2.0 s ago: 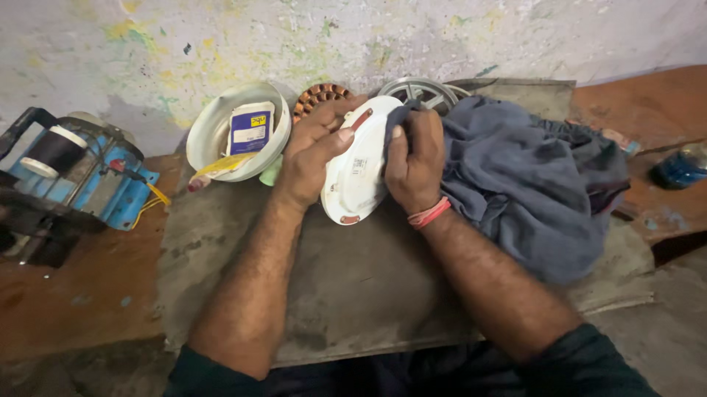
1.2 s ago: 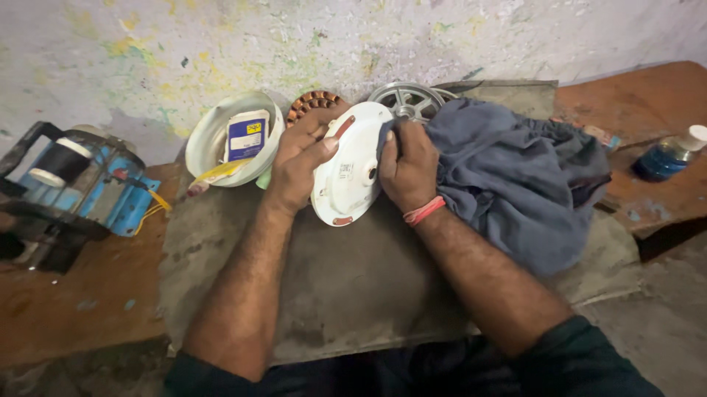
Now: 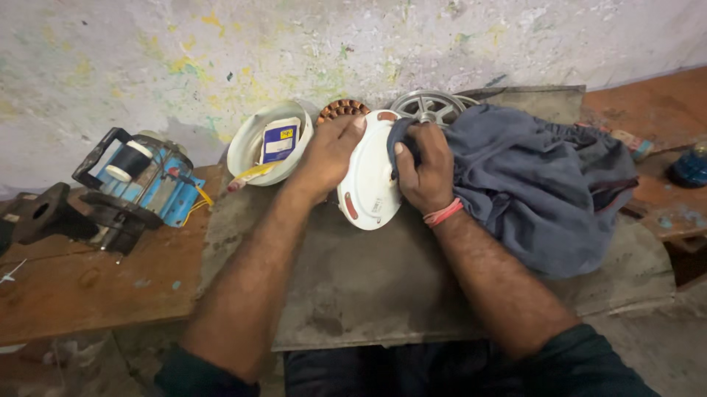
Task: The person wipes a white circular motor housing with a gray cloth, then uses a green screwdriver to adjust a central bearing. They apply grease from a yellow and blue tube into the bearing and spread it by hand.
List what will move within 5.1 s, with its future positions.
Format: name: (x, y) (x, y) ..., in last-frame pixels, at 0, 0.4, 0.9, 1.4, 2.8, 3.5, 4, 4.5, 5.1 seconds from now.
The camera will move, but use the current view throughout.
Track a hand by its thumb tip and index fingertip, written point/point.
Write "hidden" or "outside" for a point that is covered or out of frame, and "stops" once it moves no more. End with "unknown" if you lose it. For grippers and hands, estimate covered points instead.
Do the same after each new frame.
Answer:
white circular motor housing: (371, 171) (373, 175) (361, 176) (368, 183) (373, 176) (356, 176) (363, 171) (367, 178) (356, 185)
gray cloth: (536, 182) (529, 181) (522, 177) (517, 182) (529, 182) (518, 181) (509, 181) (518, 181) (525, 183)
left hand: (362, 123)/(378, 133) (369, 133)/(379, 127) (356, 140)/(368, 125) (372, 145)/(379, 127) (370, 121)/(373, 125) (353, 122)/(356, 127) (346, 124)/(354, 126) (355, 125)/(357, 125) (366, 133)/(358, 140)
right hand: (401, 146)/(404, 135) (390, 150)/(398, 129) (388, 152)/(388, 135) (391, 154)/(389, 138) (402, 154)/(400, 137) (363, 178)/(375, 140) (351, 239)/(381, 187) (384, 160)/(384, 157) (399, 165)/(406, 154)

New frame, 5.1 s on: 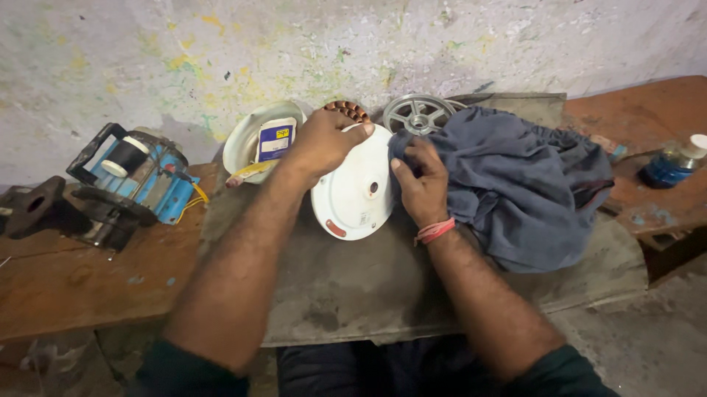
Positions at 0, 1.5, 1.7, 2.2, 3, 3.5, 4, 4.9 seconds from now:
white circular motor housing: (353, 183) (367, 164) (362, 176) (363, 175) (371, 166) (364, 172) (365, 161) (356, 171)
gray cloth: (516, 182) (512, 174) (506, 178) (506, 175) (520, 181) (507, 177) (504, 174) (521, 180)
left hand: (365, 133)/(356, 139) (373, 125)/(385, 112) (374, 130)/(386, 115) (373, 132)/(381, 117) (369, 133)/(380, 115) (371, 134)/(384, 117) (363, 129)/(378, 115) (361, 126)/(350, 129)
right hand: (396, 164)/(403, 154) (383, 158)/(407, 123) (374, 178)/(388, 141) (373, 181)/(390, 135) (402, 141)/(405, 130) (375, 174)/(379, 157) (357, 198)/(356, 179) (385, 158)/(392, 144)

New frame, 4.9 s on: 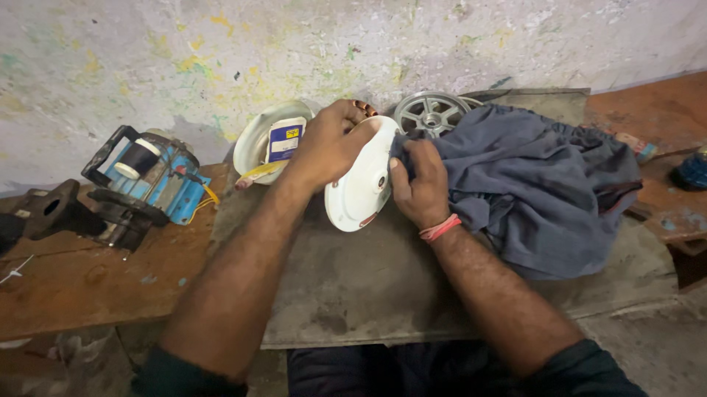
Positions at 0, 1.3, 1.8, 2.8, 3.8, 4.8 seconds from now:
gray cloth: (536, 183) (525, 180) (532, 184) (539, 187) (520, 183) (518, 180)
left hand: (369, 128)/(358, 131) (381, 123)/(388, 113) (380, 132)/(390, 123) (374, 133)/(387, 125) (363, 131)/(378, 126) (365, 132)/(379, 129)
right hand: (393, 161)/(401, 146) (377, 188)/(382, 161) (396, 165)/(404, 146) (402, 164)/(405, 142) (425, 182)/(439, 152) (471, 234)/(461, 216)

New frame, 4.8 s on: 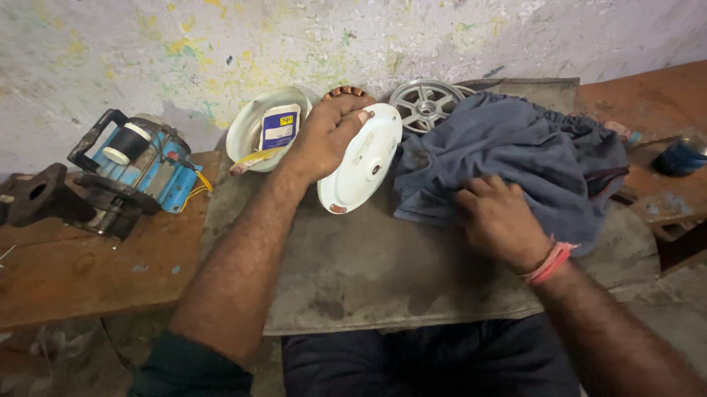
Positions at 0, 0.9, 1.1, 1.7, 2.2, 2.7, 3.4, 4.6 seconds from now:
right hand: (468, 219)/(458, 202) (504, 103)/(504, 114) (460, 186)/(452, 160) (513, 118)/(499, 116) (375, 147)/(372, 125) (387, 146)/(388, 114) (389, 154)/(382, 120) (392, 150)/(385, 118)

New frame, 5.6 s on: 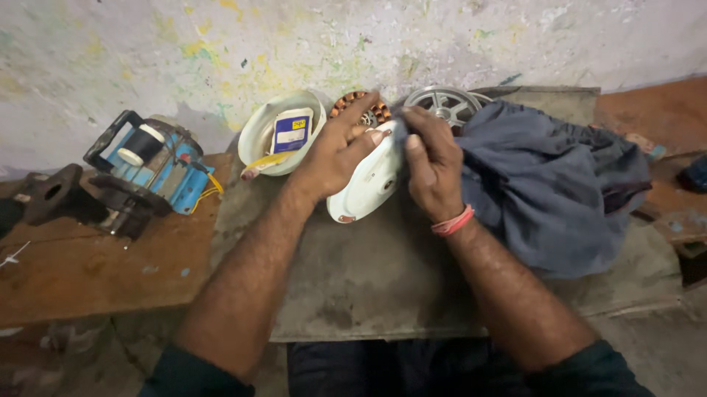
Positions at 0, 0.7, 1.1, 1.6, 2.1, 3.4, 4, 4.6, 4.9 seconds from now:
gray cloth: (549, 180) (548, 184) (548, 181) (551, 186) (547, 183) (541, 187) (542, 186) (533, 185) (533, 185)
left hand: (376, 140)/(374, 100) (376, 140)/(375, 99) (381, 143)/(377, 101) (375, 136)/(385, 112) (361, 131)/(372, 110) (361, 120)/(372, 112) (360, 118)/(372, 111) (360, 116)/(368, 105) (370, 118)/(375, 110)
right hand: (411, 140)/(404, 118) (420, 135)/(414, 121) (399, 138)/(391, 119) (407, 133)/(403, 115) (410, 151)/(409, 141) (387, 172)/(385, 163) (392, 165)/(388, 155) (369, 196)/(368, 187) (395, 180)/(393, 167)

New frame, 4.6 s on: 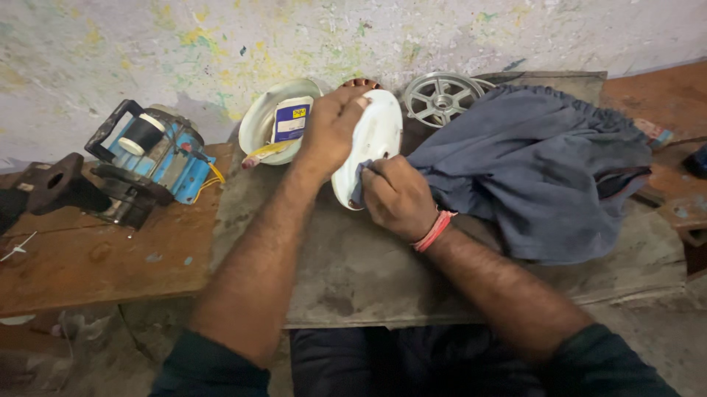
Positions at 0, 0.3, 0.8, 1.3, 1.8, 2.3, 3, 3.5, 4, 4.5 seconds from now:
gray cloth: (538, 168) (538, 167) (543, 166) (546, 167) (545, 168) (544, 165) (525, 161) (520, 163) (520, 167) (527, 166)
left hand: (360, 99)/(369, 88) (371, 101)/(376, 93) (359, 98)/(362, 91) (355, 97)/(361, 88) (356, 97)/(362, 89) (364, 97)/(377, 90) (355, 97)/(363, 89) (352, 96)/(360, 86) (373, 90)/(389, 76) (364, 88)/(380, 84)
right hand: (370, 181)/(369, 171) (397, 165)/(395, 151) (397, 152)/(397, 143) (414, 157)/(413, 149) (382, 171)/(385, 147) (405, 141)/(416, 120) (355, 184)/(345, 168) (354, 178)/(345, 165) (356, 181)/(370, 180) (362, 176)/(373, 175)

